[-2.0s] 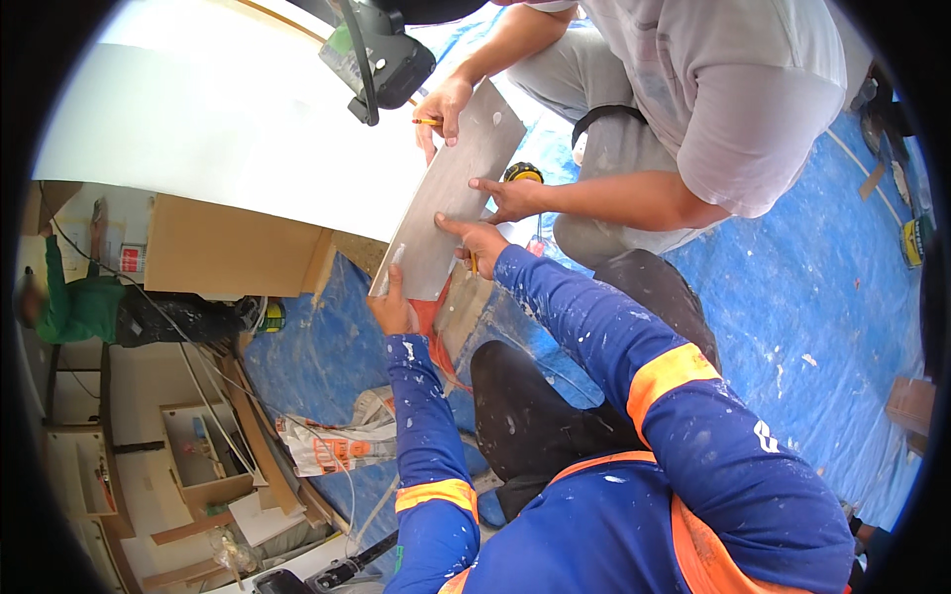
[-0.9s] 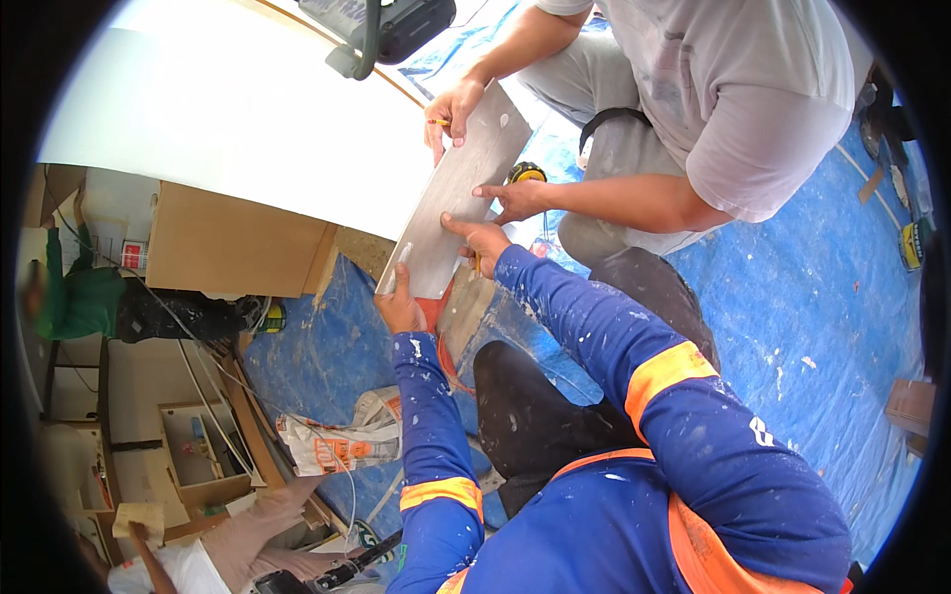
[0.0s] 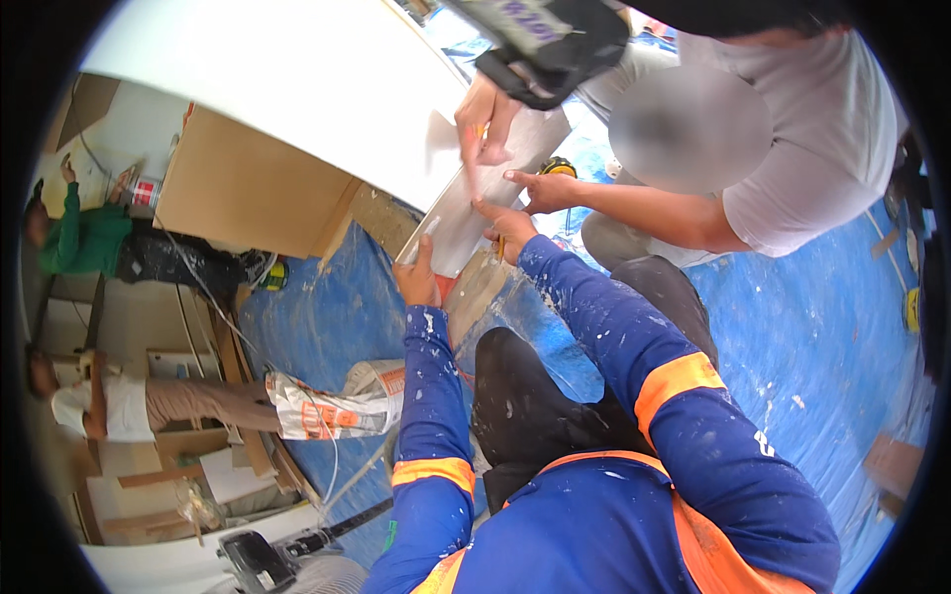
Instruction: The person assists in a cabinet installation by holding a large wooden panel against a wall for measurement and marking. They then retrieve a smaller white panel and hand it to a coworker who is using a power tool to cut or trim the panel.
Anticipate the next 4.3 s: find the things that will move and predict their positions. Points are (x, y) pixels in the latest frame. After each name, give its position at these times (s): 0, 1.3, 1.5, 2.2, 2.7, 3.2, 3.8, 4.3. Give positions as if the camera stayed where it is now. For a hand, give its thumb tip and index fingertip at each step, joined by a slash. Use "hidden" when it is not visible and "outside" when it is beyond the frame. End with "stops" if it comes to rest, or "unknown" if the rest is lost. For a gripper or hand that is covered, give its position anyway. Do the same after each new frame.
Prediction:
yellow pencil: (501, 251) (522, 223) (519, 225) (517, 226) (519, 231) (510, 239) stops
left hand: (426, 238)/(421, 228) (438, 222)/(428, 211) (435, 224)/(426, 212) (436, 220)/(426, 209) (439, 224)/(438, 217) (434, 232)/(436, 230) (436, 231)/(436, 227) (438, 229)/(440, 223)
right hand: (474, 196)/(479, 207) (490, 179)/(505, 202) (489, 181)/(503, 203) (485, 181)/(496, 203) (493, 185)/(499, 192) (484, 195)/(486, 202) (486, 194)/(492, 202) (490, 192)/(494, 199)

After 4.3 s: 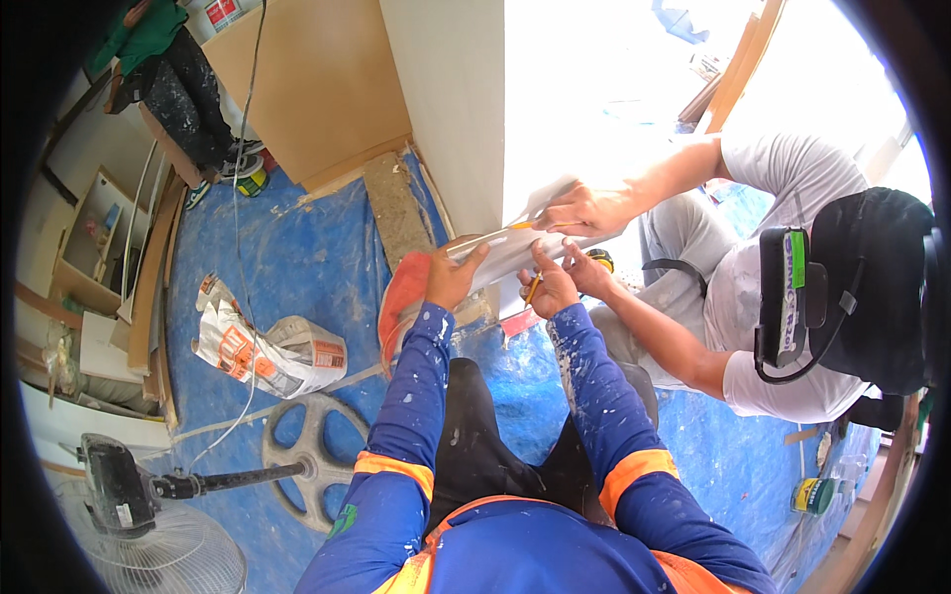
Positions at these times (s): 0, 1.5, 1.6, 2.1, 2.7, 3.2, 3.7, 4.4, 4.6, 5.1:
grey wood-look tile plank: (523, 248) (574, 235) (571, 233) (595, 220) (592, 238) (580, 246) (582, 244) (578, 247) (576, 242) (577, 229)
left hand: (486, 246)/(486, 242) (522, 265)/(519, 258) (530, 267)/(524, 253) (588, 278)/(584, 229) (549, 33)/(561, 9) outside outside outside outside outside
right hand: (536, 242)/(531, 249) (550, 256)/(562, 250) (541, 275)/(571, 250) (571, 281)/(589, 256) (611, 284)/(612, 269) (600, 283)/(594, 271) (604, 286)/(596, 276) (593, 281)/(586, 269) stops

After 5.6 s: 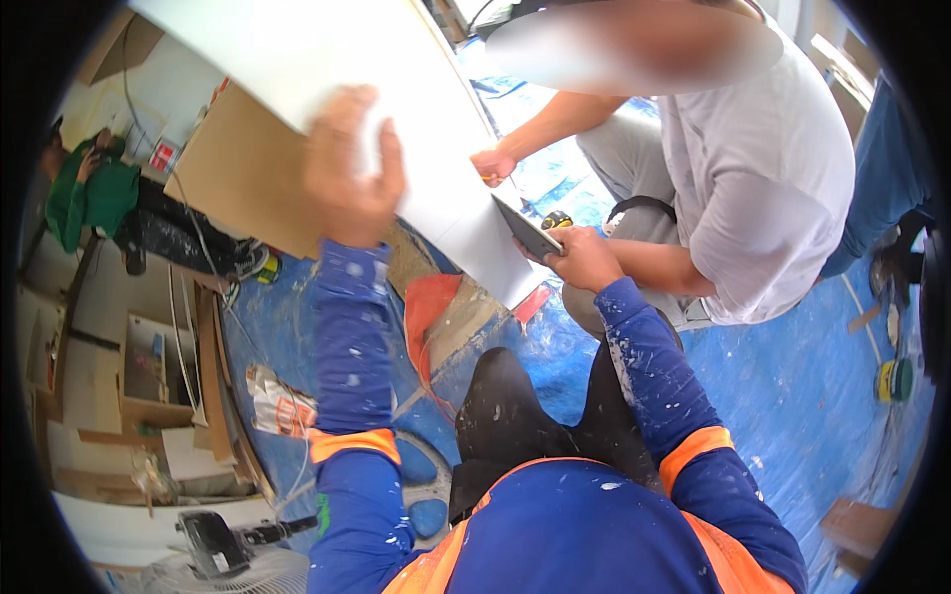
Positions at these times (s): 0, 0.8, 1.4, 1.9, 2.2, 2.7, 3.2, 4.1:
grey wood-look tile plank: (525, 230) (523, 242) (525, 239) (528, 192) (543, 191) (547, 191) (528, 192) (528, 228)
left hand: (379, 118)/(374, 91) (508, 212)/(510, 211) (504, 215)/(508, 208) (436, 271)/(432, 265) (420, 263)/(418, 264) (421, 256)/(418, 258) (401, 271)/(401, 271) (287, 175)/(278, 158)

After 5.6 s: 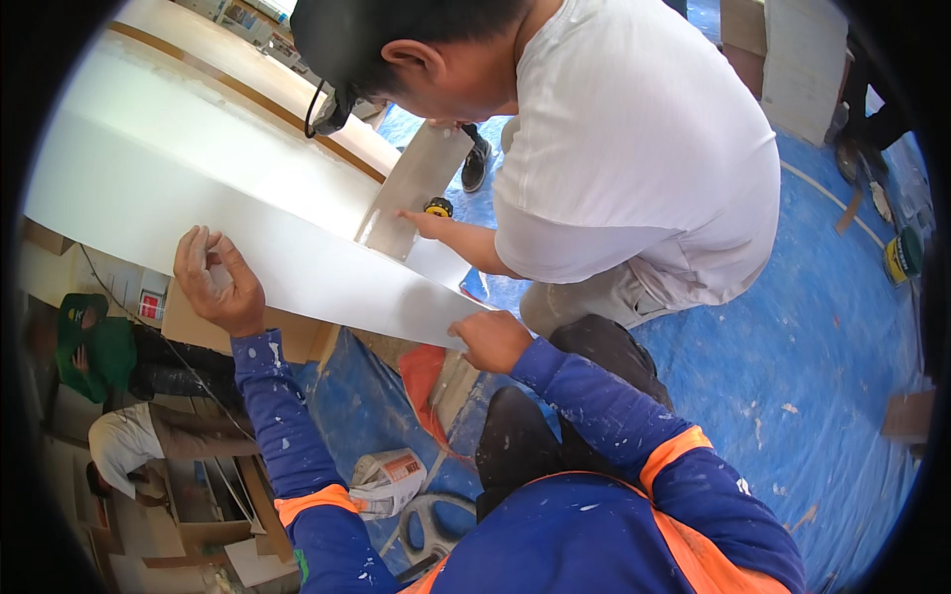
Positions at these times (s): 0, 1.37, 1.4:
right hand: (471, 352)/(458, 333) (393, 165)/(391, 151) (388, 169)/(386, 155)

